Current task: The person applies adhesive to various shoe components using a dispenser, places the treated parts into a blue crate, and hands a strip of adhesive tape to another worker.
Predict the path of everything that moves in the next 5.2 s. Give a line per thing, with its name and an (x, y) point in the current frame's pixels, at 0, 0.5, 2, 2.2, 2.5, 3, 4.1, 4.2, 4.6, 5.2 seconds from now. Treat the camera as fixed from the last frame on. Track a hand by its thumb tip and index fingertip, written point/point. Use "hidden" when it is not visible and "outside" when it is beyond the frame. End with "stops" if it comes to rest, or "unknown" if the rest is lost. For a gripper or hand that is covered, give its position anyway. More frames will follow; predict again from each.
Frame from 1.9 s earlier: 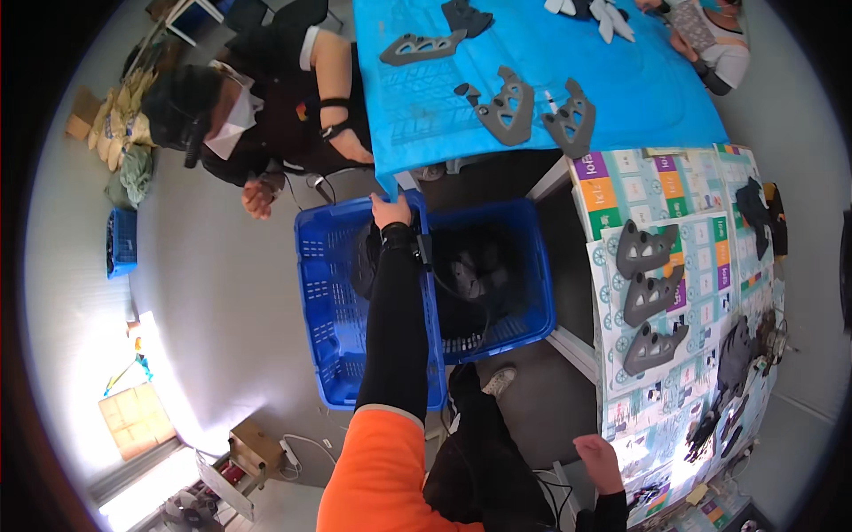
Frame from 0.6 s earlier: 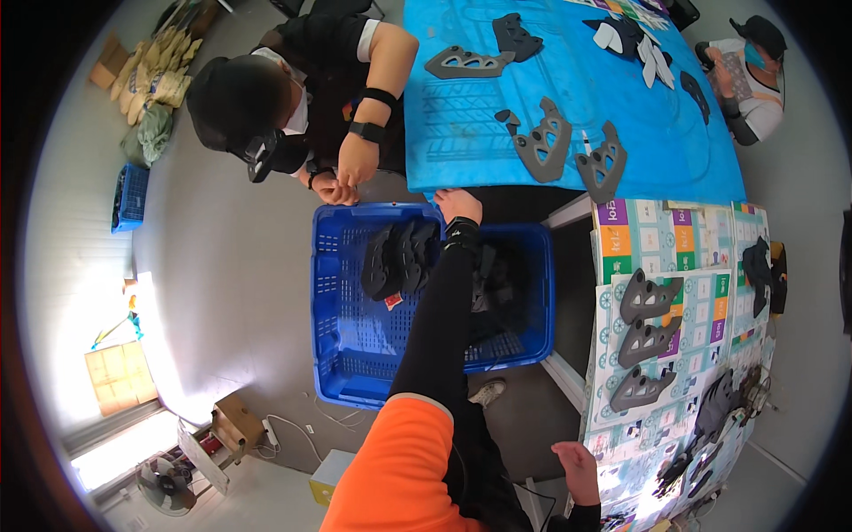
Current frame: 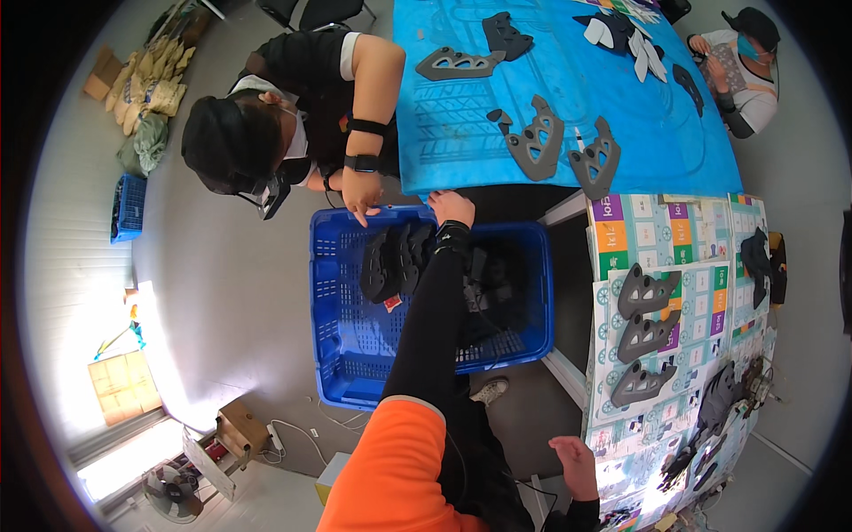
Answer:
left hand: (462, 196)/(444, 191) (464, 198)/(448, 192) (463, 197)/(444, 190) (464, 197)/(444, 190) (464, 195)/(444, 188) (464, 190)/(436, 187) (464, 185)/(435, 183) (477, 187)/(450, 183) (556, 275)/(553, 278) (434, 372)/(437, 370)
right hand: (558, 447)/(556, 442) (560, 445)/(557, 440) (558, 445)/(554, 441) (557, 446)/(554, 442) (558, 445)/(555, 441) (559, 442)/(556, 438) (564, 437)/(561, 434) (568, 438)/(565, 435) (575, 437)/(572, 432) (582, 474)/(579, 469)

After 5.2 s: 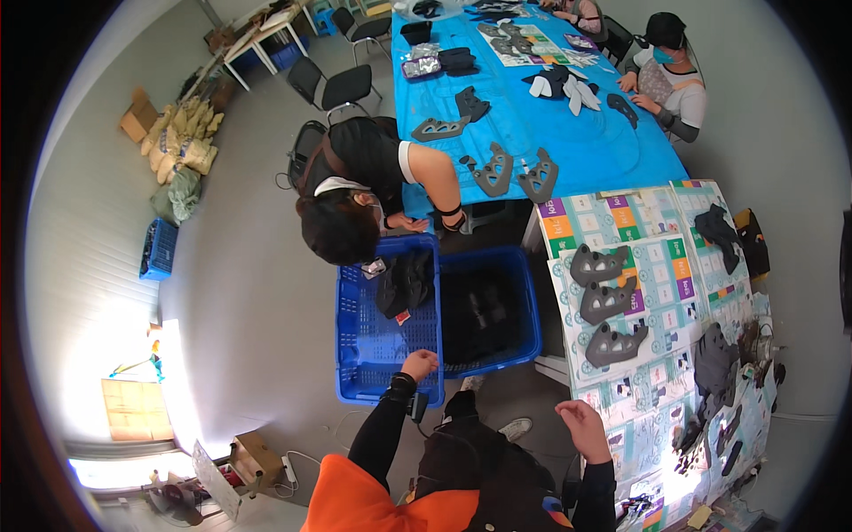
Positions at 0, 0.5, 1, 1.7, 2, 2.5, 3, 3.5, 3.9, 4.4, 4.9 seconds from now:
black glue spray gun with hose: hidden (634, 510) (634, 510) (634, 510) (634, 510) (634, 510) (634, 510) (638, 514) (640, 509) outside (646, 523)
gray perforated shoe panel: hidden hidden hidden hidden hidden hidden hidden (708, 425) (709, 422) (667, 481) (622, 467)
left hand: (434, 356)/(437, 355) (430, 387)/(435, 385) (462, 350)/(467, 348) (464, 359)/(469, 359) (451, 364)/(457, 363) (467, 370)/(471, 370) (562, 404)/(561, 397) (681, 437)/(678, 426) (705, 413)/(701, 405) (686, 452)/(689, 446) (602, 461)/(609, 450)
right hand: (564, 411)/(561, 408) (604, 446)/(603, 441) outside outside/(607, 531) (611, 523)/(612, 520) outside outside (609, 519)/(630, 517) (611, 516)/(631, 510) outside (627, 530)/(632, 517)

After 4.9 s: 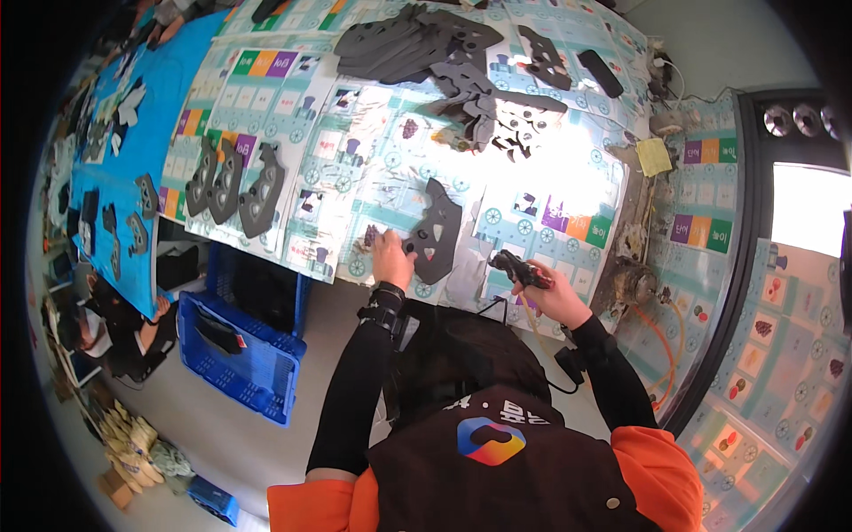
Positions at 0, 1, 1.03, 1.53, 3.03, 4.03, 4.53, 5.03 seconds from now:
black glue spray gun with hose: (519, 270) (434, 241) (433, 242) (432, 246) (463, 232) (469, 211) (463, 210) (467, 221)
left hand: (413, 254)/(397, 243) (407, 235)/(407, 224) stops
right hand: (525, 289)/(519, 265) (455, 258)/(450, 245) (455, 258)/(450, 244) (454, 260)/(451, 250) (479, 251)/(474, 236) (483, 232)/(481, 224) (476, 230)/(473, 220) (482, 241)/(475, 231)

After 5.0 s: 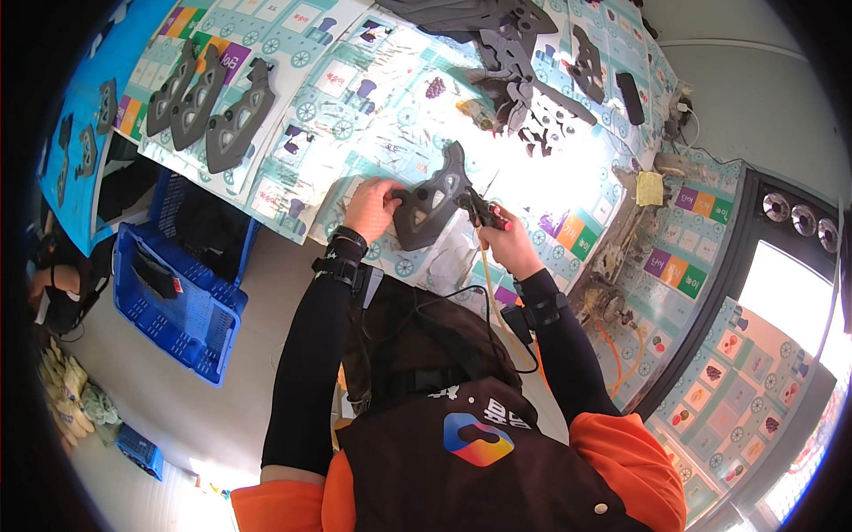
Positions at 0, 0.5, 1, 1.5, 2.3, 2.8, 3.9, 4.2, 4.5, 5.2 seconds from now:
black glue spray gun with hose: (483, 210) (470, 205) (463, 223) (464, 222) (533, 234) (524, 262) (555, 279) (525, 267) (495, 252) (458, 243)
gray perforated shoe panel: (430, 202) (430, 202) (429, 202) (430, 199) (288, 95) (306, 20) stops
gray perforated shoe panel: hidden hidden hidden hidden hidden hidden (451, 191) (413, 209) (415, 210) (440, 197)
left hand: (397, 200)/(400, 188) (397, 201)/(400, 190) (398, 202)/(401, 191) (401, 199)/(402, 190) (255, 108)/(254, 100) (354, 31)/(338, 27) (469, 135)/(472, 131) (412, 187)/(398, 152) (387, 226)/(372, 196) (408, 202)/(406, 188)
right hand: (484, 231)/(477, 217) (472, 229)/(467, 215) (466, 243)/(459, 229) (465, 244)/(459, 231) (526, 252)/(540, 235) (517, 280)/(533, 263) (546, 291)/(548, 278) (521, 284)/(521, 270) (498, 268)/(497, 245) (461, 259)/(459, 246)

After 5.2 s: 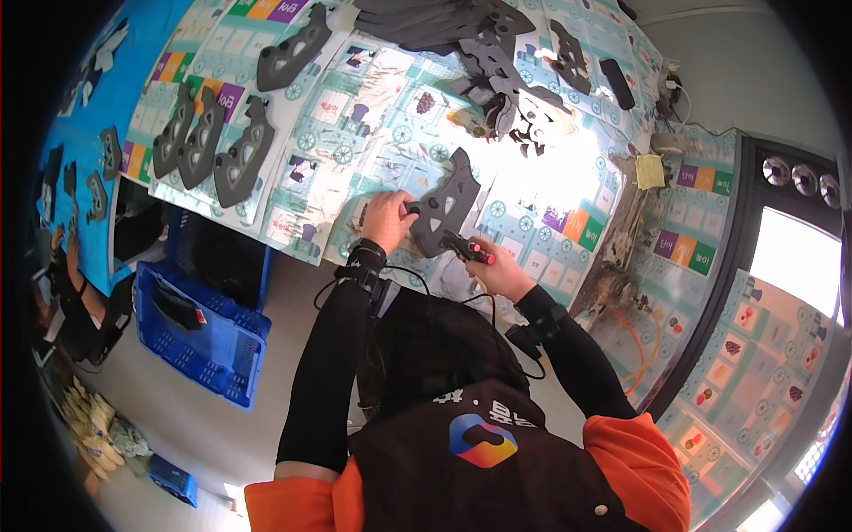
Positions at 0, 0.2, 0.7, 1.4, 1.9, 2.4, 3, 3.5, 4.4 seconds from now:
black glue spray gun with hose: (466, 249) (472, 243) (468, 244) (478, 234) (486, 224) (493, 214) (501, 206) (498, 202) (493, 212)
right hand: (470, 264)/(467, 251) (474, 257)/(474, 249) (470, 261)/(469, 255) (477, 250)/(476, 239) (484, 241)/(483, 236) (490, 232)/(490, 229) (498, 224)/(496, 221) (495, 220)/(492, 216) (495, 232)/(490, 226)

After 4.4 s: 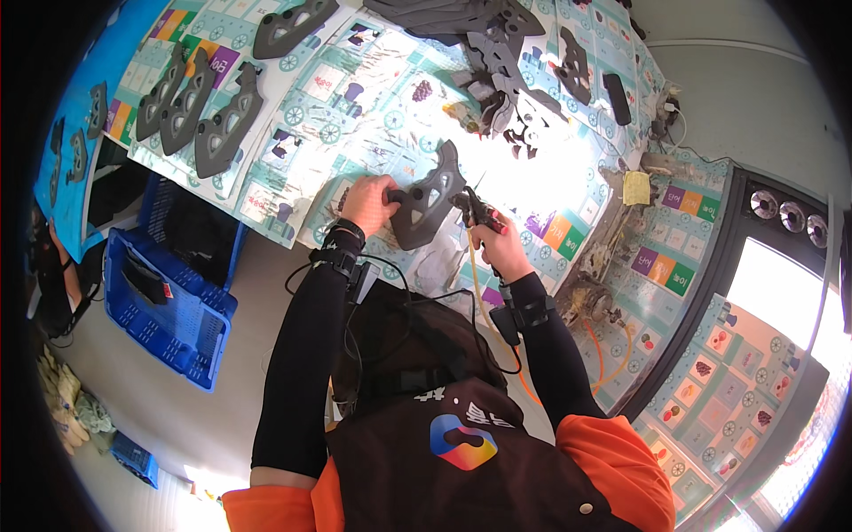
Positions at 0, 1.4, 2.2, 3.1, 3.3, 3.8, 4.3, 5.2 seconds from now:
black glue spray gun with hose: (478, 210) (461, 228) (449, 234) (524, 248) (523, 255) (527, 258) (533, 285) (489, 255)
gray perforated shoe panel: (426, 201) hidden (432, 198) (274, 18) (258, 9) stops
gray perforated shoe panel: hidden hidden hidden hidden hidden (508, 73) (536, 78) (403, 215)
right hand: (477, 231)/(473, 224) (456, 244)/(454, 239) (442, 247)/(442, 244) (521, 265)/(516, 254) (520, 271)/(516, 257) (522, 275)/(521, 260) (528, 300)/(528, 286) (488, 275)/(483, 255)

